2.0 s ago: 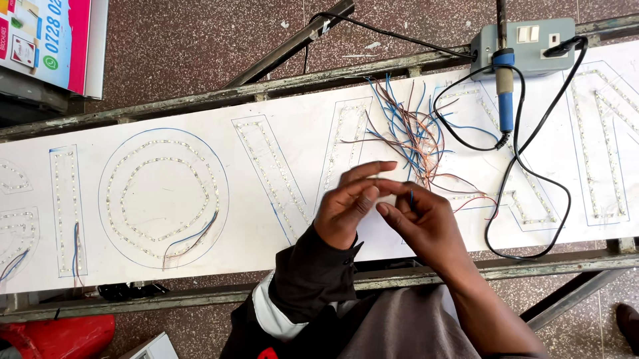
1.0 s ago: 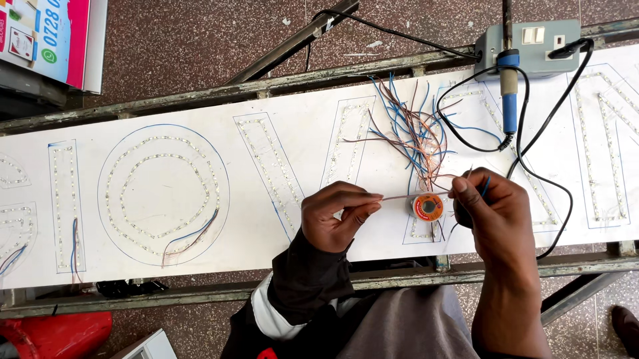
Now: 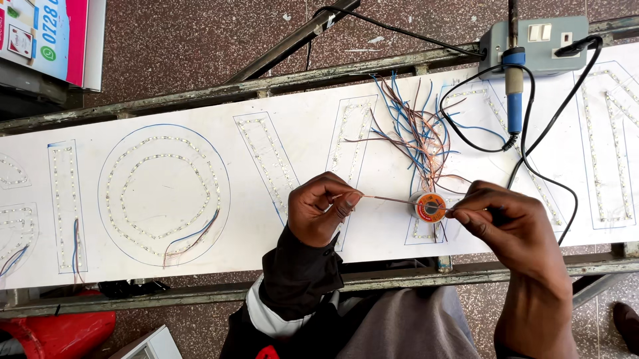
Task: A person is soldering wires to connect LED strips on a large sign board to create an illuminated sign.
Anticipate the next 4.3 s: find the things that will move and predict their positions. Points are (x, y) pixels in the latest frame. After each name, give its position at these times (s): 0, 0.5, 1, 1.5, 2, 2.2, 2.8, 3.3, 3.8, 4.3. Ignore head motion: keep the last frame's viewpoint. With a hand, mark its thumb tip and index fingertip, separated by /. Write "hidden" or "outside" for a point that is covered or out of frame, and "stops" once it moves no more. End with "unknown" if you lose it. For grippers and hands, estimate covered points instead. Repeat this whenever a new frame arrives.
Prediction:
short brown wire: (389, 199) (377, 201) (401, 239) (395, 223) (392, 223) (383, 221) (386, 217) (383, 215) (382, 215) (377, 217)
short blue wire: (488, 210) (524, 219) hidden hidden hidden hidden hidden hidden hidden hidden
left hand: (357, 196)/(355, 197) (345, 194)/(349, 197) (378, 205)/(377, 203) (379, 204)/(378, 203) (378, 204)/(376, 200) (380, 209)/(380, 187) (381, 207)/(384, 207) (380, 206)/(383, 205) (378, 204)/(382, 203) (373, 203)/(377, 203)
right hand: (458, 217)/(452, 214) (466, 213)/(475, 208) (404, 230)/(388, 234) (390, 232)/(394, 232) (394, 224)/(377, 219) (386, 236)/(379, 240) (376, 232)/(394, 227) (380, 228)/(385, 224) (384, 229)/(383, 225) (386, 230)/(379, 223)

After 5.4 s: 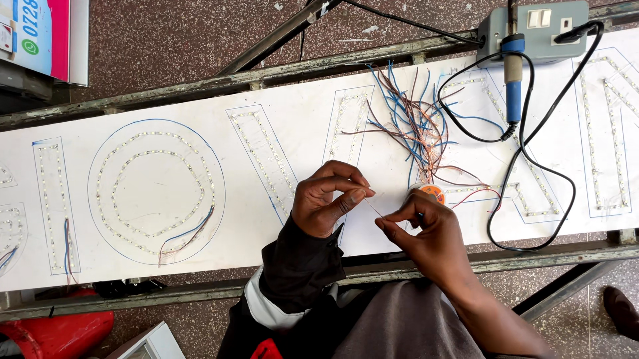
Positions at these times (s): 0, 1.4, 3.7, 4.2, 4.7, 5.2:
blue and grey soldering iron: (513, 52) (513, 52) hidden hidden (369, 205) (336, 210)
short brown wire: (373, 208) (365, 244) (335, 183) (301, 181) (291, 249) (333, 221)
short blue wire: hidden (382, 224) (350, 181) (314, 175) (282, 195) (340, 210)
left hand: (365, 194)/(368, 192) (366, 202)/(374, 206) (336, 193)/(339, 194) (305, 190)/(308, 189) (279, 209)/(282, 210) (335, 226)/(340, 230)
right hand: (378, 224)/(387, 221) (355, 288)/(353, 278) unknown

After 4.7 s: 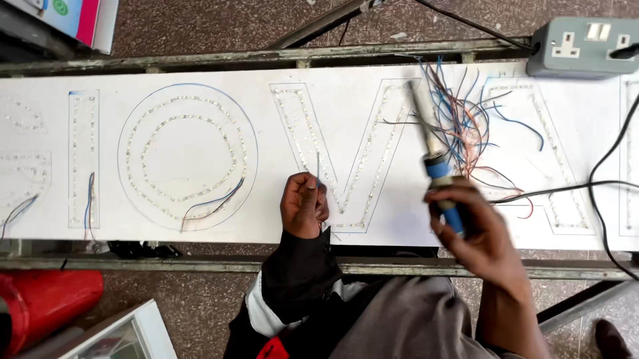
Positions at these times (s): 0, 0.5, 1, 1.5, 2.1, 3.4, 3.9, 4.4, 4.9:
blue and grey soldering iron: (438, 172) (385, 185) (382, 161) (376, 152) (491, 106) (508, 130) (460, 169) (438, 116) (424, 129)
short brown wire: (319, 224) (365, 202) hidden hidden (331, 190) (344, 193) (349, 198) (361, 202) (366, 203)
short blue wire: (318, 170) (373, 192) (391, 158) (385, 150) (337, 180) (342, 177) (336, 184) stops
left hand: (314, 183)/(315, 185) (367, 207)/(370, 212) (386, 177)/(390, 175) (381, 172)/(381, 167) (330, 197)/(330, 200) (342, 200)/(342, 195) (346, 205)/(345, 201) (359, 207)/(356, 220) (363, 205)/(359, 225)
right hand: (436, 224)/(432, 200) (392, 221)/(411, 211) (384, 234)/(390, 230) (391, 208)/(415, 165) (570, 118)/(532, 112) (566, 106)/(522, 114) (527, 153)/(486, 162) (461, 72)/(445, 92) (450, 78)/(429, 101)

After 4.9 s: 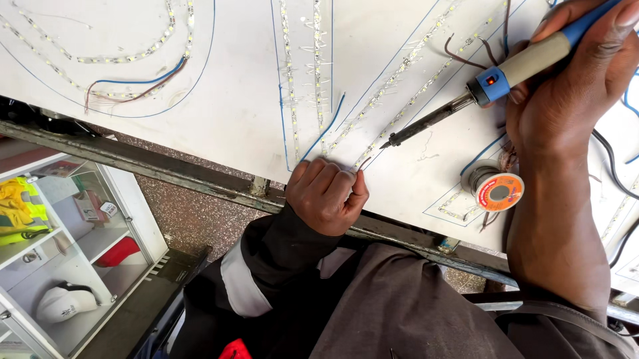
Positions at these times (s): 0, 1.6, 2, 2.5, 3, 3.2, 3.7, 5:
blue and grey soldering iron: (499, 81) (588, 142) (489, 194) (455, 207) (457, 205) (454, 203) (452, 203) (448, 204)
short brown wire: (362, 166) (338, 169) stops
left hand: (357, 168)/(342, 192) (337, 174)/(325, 190) (335, 171)/(325, 183) (336, 173)/(326, 189) (338, 169)/(330, 184) stops
right hand: (638, 16)/(545, 38) outside/(599, 174) (548, 244)/(535, 189) (492, 251)/(502, 207) (492, 250)/(506, 209) (488, 250)/(502, 208) (484, 248)/(499, 206) (478, 251)/(496, 208)

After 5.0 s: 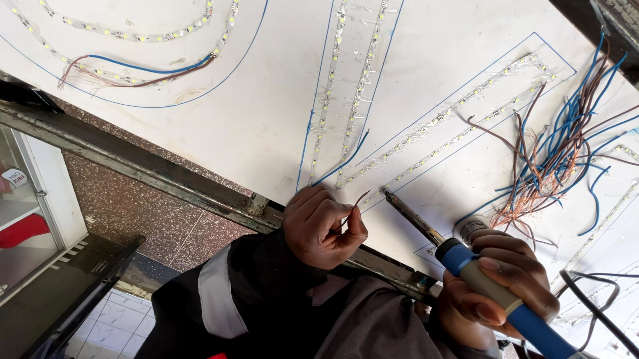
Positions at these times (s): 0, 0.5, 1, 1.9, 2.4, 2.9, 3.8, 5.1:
blue and grey soldering iron: (462, 263) (468, 266) (469, 265) (476, 261) (464, 258) (481, 259) (482, 251) (540, 244)
short brown wire: (357, 202) (357, 202) (355, 202) (355, 202) (355, 201) (354, 201) (356, 201) (372, 204)
right hand: (494, 317)/(504, 274) (500, 320)/(510, 277) (501, 313)/(512, 274) (516, 311)/(523, 271) (499, 303)/(509, 267) (526, 295)/(527, 266) (534, 302)/(528, 254) (610, 273)/(567, 237)

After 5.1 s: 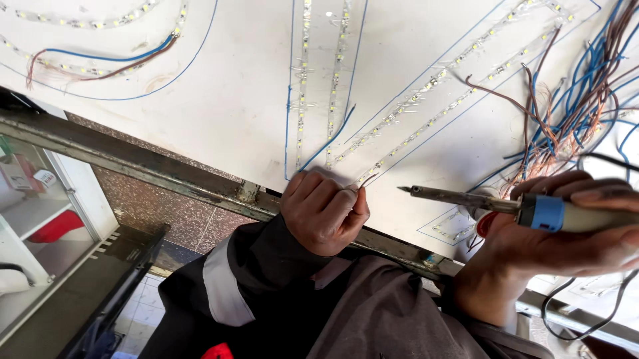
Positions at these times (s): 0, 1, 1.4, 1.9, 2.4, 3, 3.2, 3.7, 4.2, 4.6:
blue and grey soldering iron: (554, 214) (526, 135) (518, 131) stops
right hand: (637, 244)/(587, 204) (607, 117)/(548, 116) (596, 114)/(539, 110) (591, 115)/(535, 111) stops

